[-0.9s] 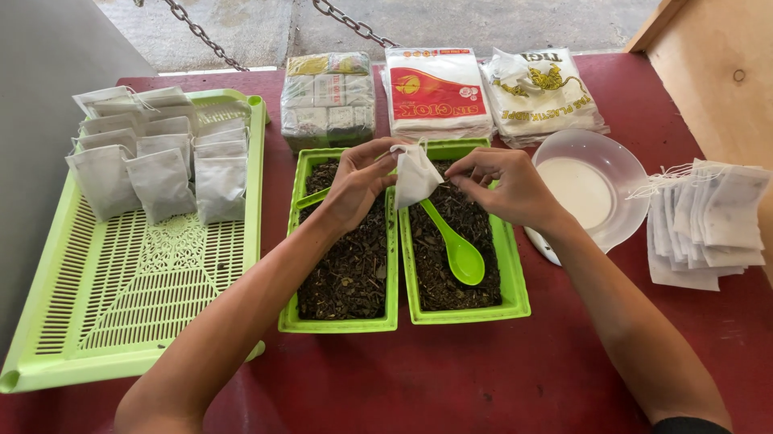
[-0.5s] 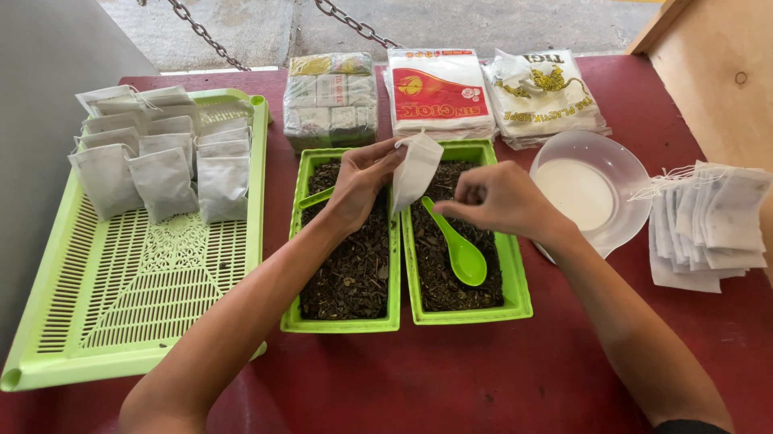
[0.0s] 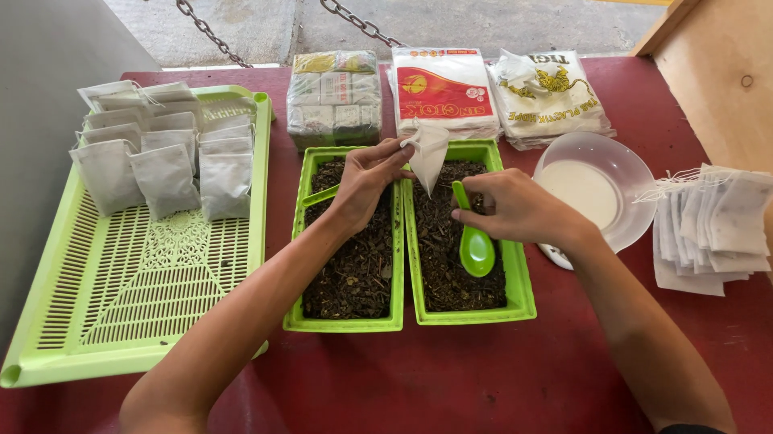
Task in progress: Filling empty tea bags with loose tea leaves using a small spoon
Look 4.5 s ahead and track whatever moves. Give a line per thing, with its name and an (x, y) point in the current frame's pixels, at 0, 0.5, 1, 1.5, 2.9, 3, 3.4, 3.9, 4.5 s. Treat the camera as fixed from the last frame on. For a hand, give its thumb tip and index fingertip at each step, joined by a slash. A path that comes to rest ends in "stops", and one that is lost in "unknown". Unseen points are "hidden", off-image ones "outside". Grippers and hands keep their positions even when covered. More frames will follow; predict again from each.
white drawstring tea bag: (428, 157) (428, 163) (431, 175) (429, 176) (427, 165) (423, 160) (419, 160) (422, 159) (446, 176)
green plastic spoon: (472, 236) (493, 187) (472, 187) (467, 183) (479, 163) (476, 167) (471, 172) (464, 178) (521, 135)
left hand: (413, 149)/(414, 133) (421, 148)/(413, 133) (421, 171)/(416, 163) (422, 169)/(415, 163) (418, 158)/(411, 146) (415, 153)/(410, 142) (400, 148)/(408, 136) (406, 150)/(409, 133) (429, 174)/(435, 166)
right hand: (454, 220)/(473, 214) (496, 155)/(482, 134) (481, 158)/(474, 150) (483, 153)/(473, 150) (493, 141)/(487, 144) (489, 145)/(484, 148) (487, 150)/(475, 155) (483, 154)/(469, 156) (553, 104)/(544, 106)

